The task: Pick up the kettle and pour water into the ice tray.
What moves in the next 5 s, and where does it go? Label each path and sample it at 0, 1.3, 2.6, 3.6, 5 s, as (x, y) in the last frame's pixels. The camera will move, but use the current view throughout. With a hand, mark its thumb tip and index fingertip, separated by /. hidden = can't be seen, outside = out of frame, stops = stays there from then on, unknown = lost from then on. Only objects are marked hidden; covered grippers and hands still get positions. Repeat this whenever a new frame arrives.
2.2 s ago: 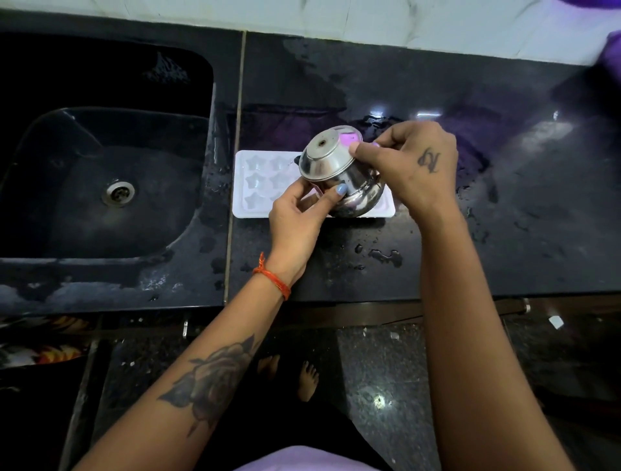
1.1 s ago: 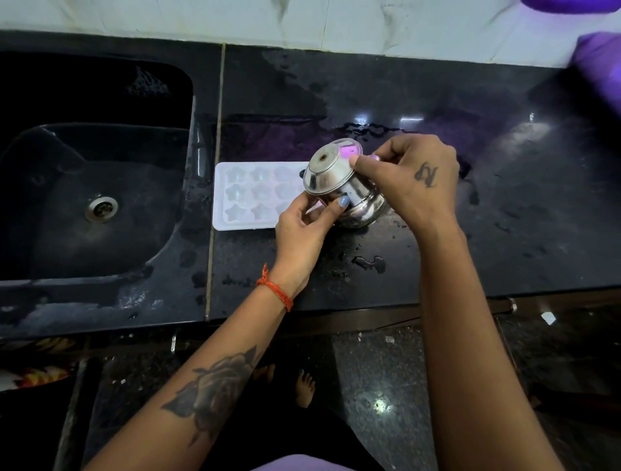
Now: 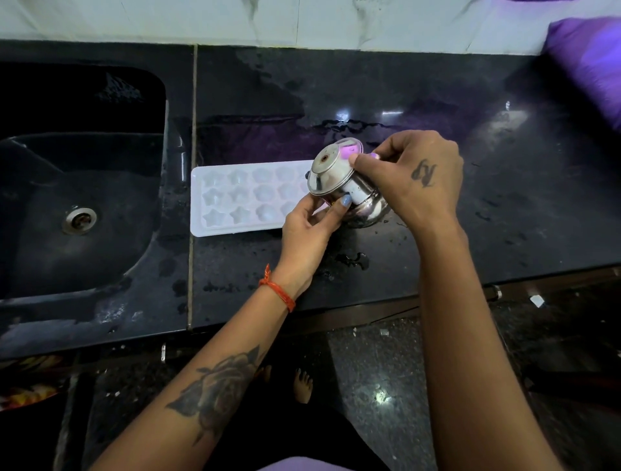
small steel kettle: (347, 183) (372, 181) (393, 178) (382, 181) (260, 202)
left hand: (345, 203)/(341, 193) (370, 199)/(368, 193) (389, 196)/(385, 187) (397, 193)/(373, 181) (265, 217)/(264, 212)
right hand: (355, 146)/(367, 161) (381, 144)/(392, 154) (404, 143)/(416, 157) (400, 151)/(408, 166) (256, 166)/(274, 177)

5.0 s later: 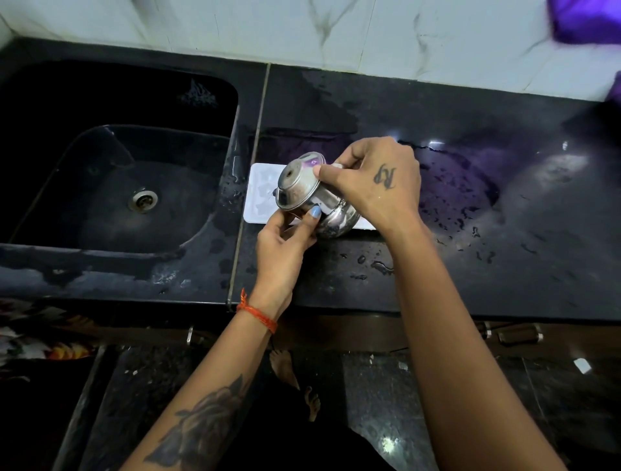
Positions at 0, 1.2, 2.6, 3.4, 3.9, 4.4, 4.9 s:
small steel kettle: (314, 194) (341, 192) (362, 192) (372, 194) (391, 200) (396, 203) (410, 201)
left hand: (316, 210)/(315, 205) (342, 211)/(339, 202) (361, 211)/(357, 201) (380, 209)/(370, 201) (389, 218)/(383, 209) (396, 220)/(390, 212) (420, 216)/(402, 208)
right hand: (318, 160)/(331, 173) (345, 158)/(361, 173) (368, 161)/(381, 171) (384, 166)/(395, 178) (403, 170)/(417, 180) (407, 169)/(419, 181) (424, 172)/(434, 185)

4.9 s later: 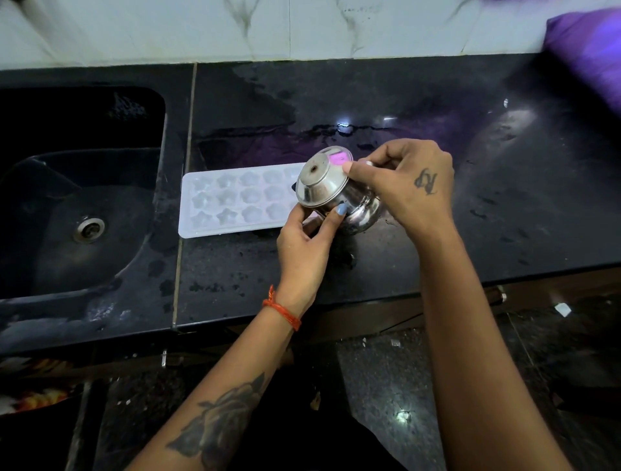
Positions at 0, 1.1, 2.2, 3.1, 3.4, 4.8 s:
small steel kettle: (337, 189) (353, 191) (376, 191) (354, 163) (304, 130) (216, 64)
left hand: (348, 204)/(335, 197) (357, 210)/(351, 201) (377, 213)/(372, 204) (368, 175)/(342, 171) (313, 146)/(290, 131) (230, 82)/(199, 67)
right hand: (341, 158)/(356, 169) (357, 158)/(371, 169) (383, 162)/(394, 172) (371, 135)/(380, 153) (324, 107)/(334, 121) (237, 59)/(241, 63)

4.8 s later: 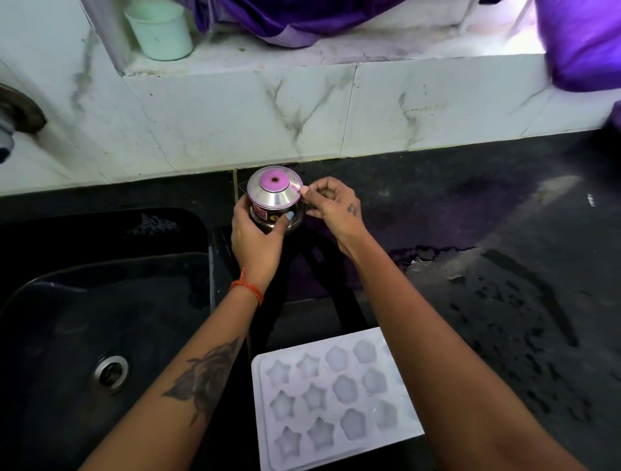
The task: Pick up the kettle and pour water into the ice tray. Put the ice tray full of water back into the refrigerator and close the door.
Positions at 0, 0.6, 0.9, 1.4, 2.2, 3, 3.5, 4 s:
white plastic ice tray: (347, 400) (347, 400) (347, 400) (358, 394) (301, 444) outside hidden hidden
left hand: (292, 215)/(251, 194) (296, 283)/(231, 250) (288, 362)/(218, 330) (264, 417)/(259, 395) outside outside unknown
right hand: (300, 189)/(306, 194) (359, 251)/(374, 224) (409, 326)/(427, 289) (446, 373)/(442, 343) (406, 395)/(383, 373) outside outside unknown

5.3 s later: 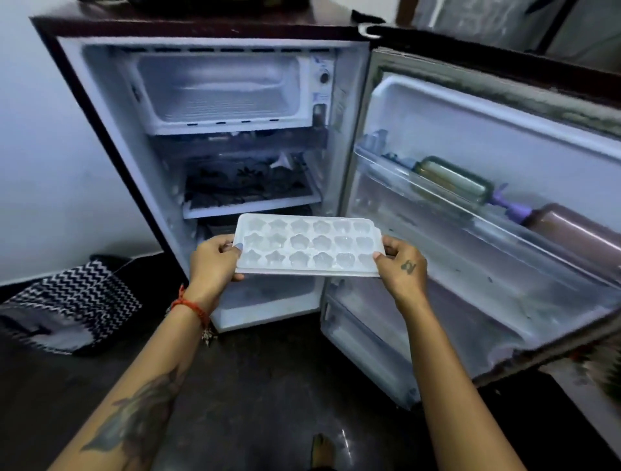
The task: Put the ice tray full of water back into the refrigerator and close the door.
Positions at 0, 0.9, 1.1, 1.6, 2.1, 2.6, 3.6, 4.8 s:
white plastic ice tray: (309, 245) (241, 175) (233, 158) (227, 117) (227, 101) stops
left hand: (238, 241)/(244, 234) (179, 185)/(180, 183) (173, 165)/(175, 163) (172, 120)/(174, 122) (177, 100)/(177, 98) (178, 101)/(181, 102) (238, 147)/(213, 139) (330, 316)/(300, 285)
right hand: (379, 255)/(371, 238) (297, 168)/(290, 163) (289, 151)/(283, 146) (280, 112)/(284, 113) (274, 96)/(273, 91) (273, 102)/(273, 106) (277, 137)/(285, 126) (349, 329)/(359, 293)

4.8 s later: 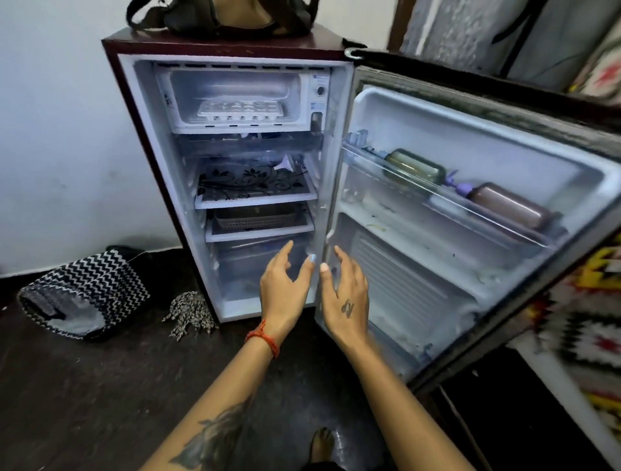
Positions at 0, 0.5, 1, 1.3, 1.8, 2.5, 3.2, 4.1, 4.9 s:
maroon refrigerator door: (446, 218) (446, 218) (446, 218) (395, 214) (388, 215) (361, 216) (288, 204) (269, 188) (287, 173)
left hand: (311, 256)/(290, 238) (423, 299)/(397, 274) (549, 297)/(508, 265) (576, 290)/(523, 258) (570, 288)/(523, 259) (489, 330)/(436, 302) (354, 323)/(287, 301) (197, 245)/(151, 239) (149, 170)/(132, 164)
right hand: (324, 263)/(335, 244) (427, 305)/(441, 285) (564, 297)/(576, 281) (603, 264)/(611, 254) (590, 258)/(590, 244) (523, 323)/(502, 305) (377, 299)/(363, 277) (222, 234)/(248, 207) (181, 182)/(209, 165)

